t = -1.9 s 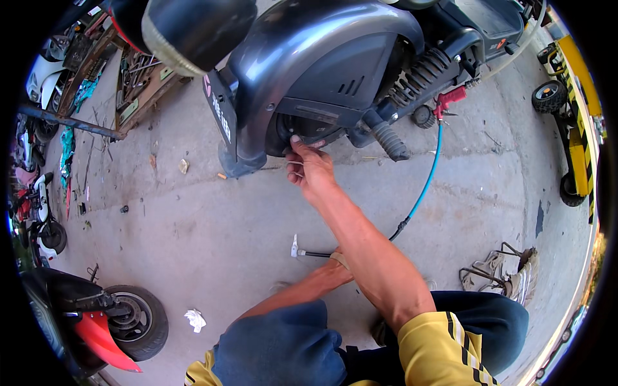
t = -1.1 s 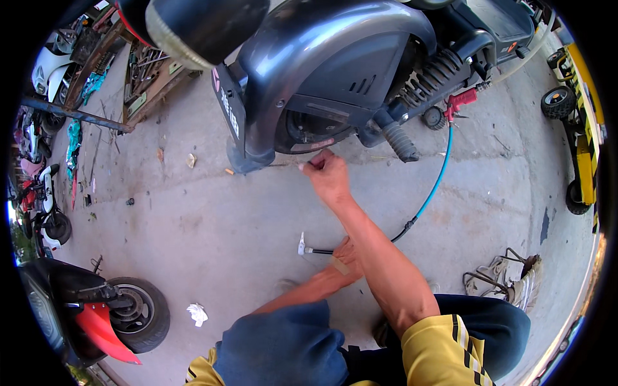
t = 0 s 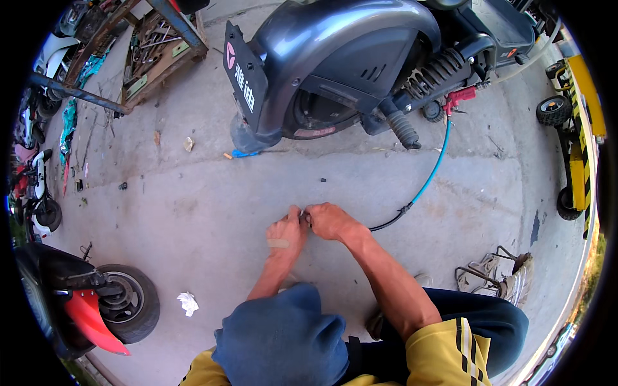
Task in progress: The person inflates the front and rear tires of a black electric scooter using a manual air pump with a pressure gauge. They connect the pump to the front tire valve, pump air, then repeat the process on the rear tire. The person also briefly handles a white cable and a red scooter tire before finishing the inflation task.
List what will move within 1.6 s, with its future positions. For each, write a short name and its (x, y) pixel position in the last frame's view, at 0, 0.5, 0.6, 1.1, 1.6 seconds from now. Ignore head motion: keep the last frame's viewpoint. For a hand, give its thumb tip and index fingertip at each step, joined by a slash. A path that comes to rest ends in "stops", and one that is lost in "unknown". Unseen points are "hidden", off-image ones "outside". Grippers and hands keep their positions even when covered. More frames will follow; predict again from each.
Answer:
tire inflator with red grip, gauge and hose: (449, 118) (451, 105) (451, 98) (454, 94) (458, 95)
left hand: (303, 217)/(296, 213) (314, 149)/(312, 149) (308, 141)/(311, 147) (309, 132)/(312, 140) (301, 132)/(303, 134)
right hand: (311, 218)/(311, 217) (324, 151)/(320, 140) (323, 146)/(320, 134) (319, 142)/(317, 125) (307, 157)/(312, 130)

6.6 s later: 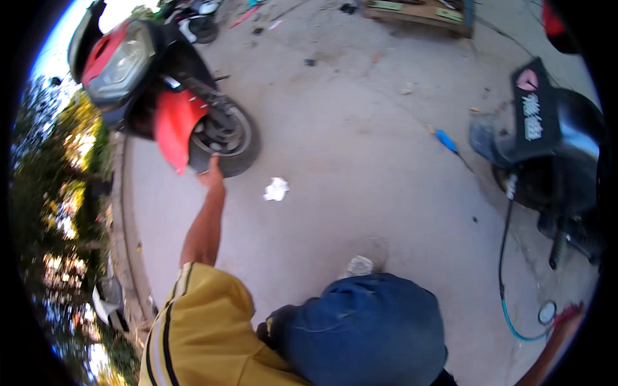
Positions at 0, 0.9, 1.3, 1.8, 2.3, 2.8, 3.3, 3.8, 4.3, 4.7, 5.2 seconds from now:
tire inflator with red grip, gauge and hose: (552, 326) (551, 319) (553, 315) (557, 317) (556, 316) (552, 313) (549, 313) (546, 309) (580, 272) (580, 269) (580, 266)
left hand: (214, 154)/(203, 167) (214, 155)/(211, 170) (215, 155)/(202, 169) (223, 155)/(207, 169) (219, 157)/(206, 169) (214, 158)/(211, 170) (420, 197)/(423, 199) (499, 170)/(496, 185) (500, 171)/(495, 188) (498, 167)/(498, 188) (463, 200)/(451, 210)

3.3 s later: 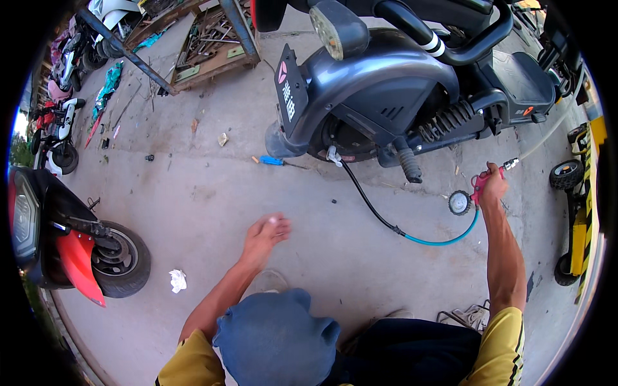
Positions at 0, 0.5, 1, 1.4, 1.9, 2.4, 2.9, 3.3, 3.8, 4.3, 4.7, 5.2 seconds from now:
tire inflator with red grip, gauge and hose: (477, 205) (470, 205) (472, 157) (472, 154) (469, 153) (470, 153) stops
small black valve cap: (334, 202) (334, 202) (334, 202) (334, 202) (334, 202) (332, 196) (329, 149) (331, 148) (328, 147) (335, 150) (335, 142) (329, 147)
left hand: (273, 217)/(281, 216) (325, 151)/(334, 162) (327, 150)/(334, 165) (323, 149)/(336, 164) (314, 193)/(309, 208) (330, 200)/(330, 193) (322, 148)/(324, 148) (336, 152)/(339, 153) (330, 147)/(338, 153) (328, 144)/(334, 150) (332, 143)/(339, 151) (315, 145)/(322, 148)
right hand: (489, 162)/(487, 171) (483, 163)/(480, 173) (440, 194)/(450, 189) (355, 184)/(355, 165) (370, 207)/(366, 205) (403, 247)/(403, 248) (403, 244)/(403, 245) (404, 246)/(404, 247) (408, 248)/(407, 249) (409, 248)/(408, 248) (409, 248)/(408, 249) (401, 246)/(402, 247)

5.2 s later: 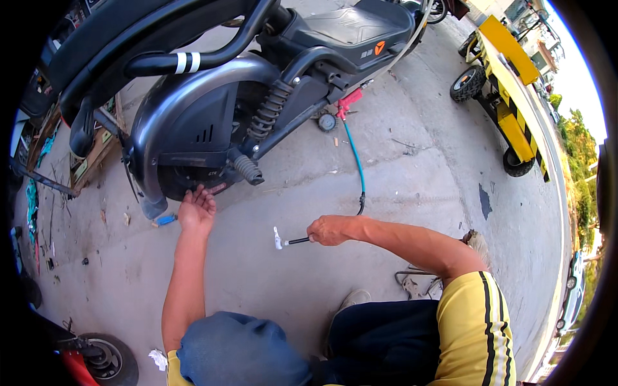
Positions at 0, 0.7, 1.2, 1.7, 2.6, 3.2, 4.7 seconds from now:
tire inflator with red grip, gauge and hose: (344, 120) (348, 121) (347, 121) (356, 114) (351, 123) hidden hidden
left hand: (192, 189)/(199, 188) (192, 187)/(200, 186) (192, 187)/(194, 187) (226, 281)/(226, 264) (281, 367)/(267, 341) unknown
right hand: (312, 239)/(316, 240) (308, 237)/(308, 237) (311, 239)/(312, 237) (357, 190)/(356, 197) (366, 314)/(367, 303) unknown

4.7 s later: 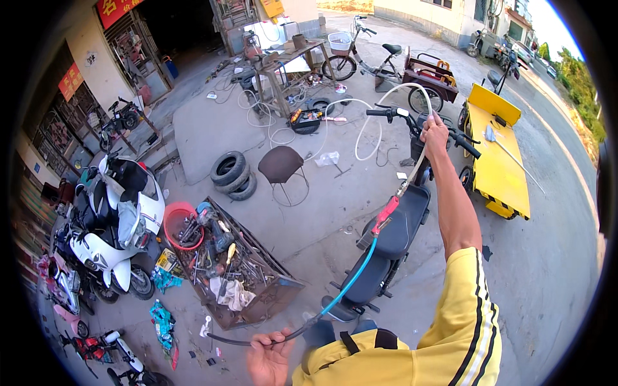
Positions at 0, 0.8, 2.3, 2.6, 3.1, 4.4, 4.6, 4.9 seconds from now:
tire inflator with red grip, gauge and hose: (377, 232) (308, 241) (273, 172) (274, 170) stops
black electric scooter: (391, 236) (391, 236) (391, 236) (391, 236) (391, 236) (401, 222) (401, 226) (402, 227)
left hand: (252, 344)/(267, 343) (201, 288)/(216, 290) (243, 147)/(247, 150) (251, 153)/(251, 159) (297, 141)/(296, 138) (375, 126)/(380, 113) stops
right hand: (430, 117)/(429, 110) (364, 147)/(366, 140) (371, 224)/(376, 223) (345, 264)/(347, 264) (300, 276)/(305, 274) (428, 181)/(431, 181) stops

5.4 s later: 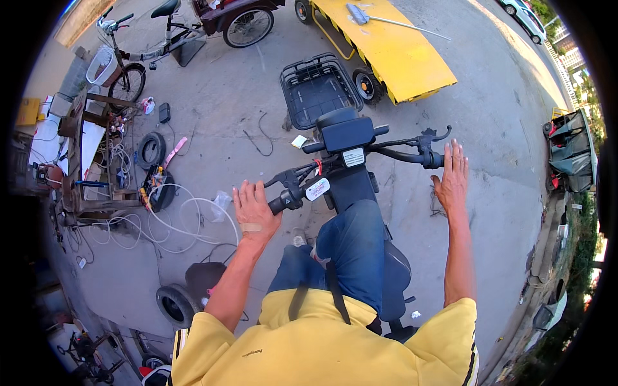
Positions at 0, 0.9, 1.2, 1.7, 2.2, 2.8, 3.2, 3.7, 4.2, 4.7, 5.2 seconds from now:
black electric scooter: (352, 193) (362, 195) (363, 186) (360, 208) (364, 223) (392, 251) (405, 259) (407, 266) (411, 271) (405, 268) (401, 263)
left hand: (276, 208)/(262, 182) (322, 204)/(314, 199) (362, 186)/(352, 179) (400, 176)/(387, 163) (406, 231)/(398, 225) (390, 290)/(387, 288) (379, 302)/(379, 298) (389, 299)/(398, 292) (397, 299)/(420, 285) (393, 280)/(413, 266) (379, 290)/(389, 282)
right hand: (444, 174)/(450, 144) (458, 121)/(457, 108) (460, 112)/(461, 95) (445, 148)/(444, 131) (467, 164)/(468, 148) (483, 204)/(488, 183) (486, 216)/(487, 196) (484, 251)/(492, 237) (482, 263)/(492, 251) (471, 264)/(485, 246) (477, 245)/(484, 227)

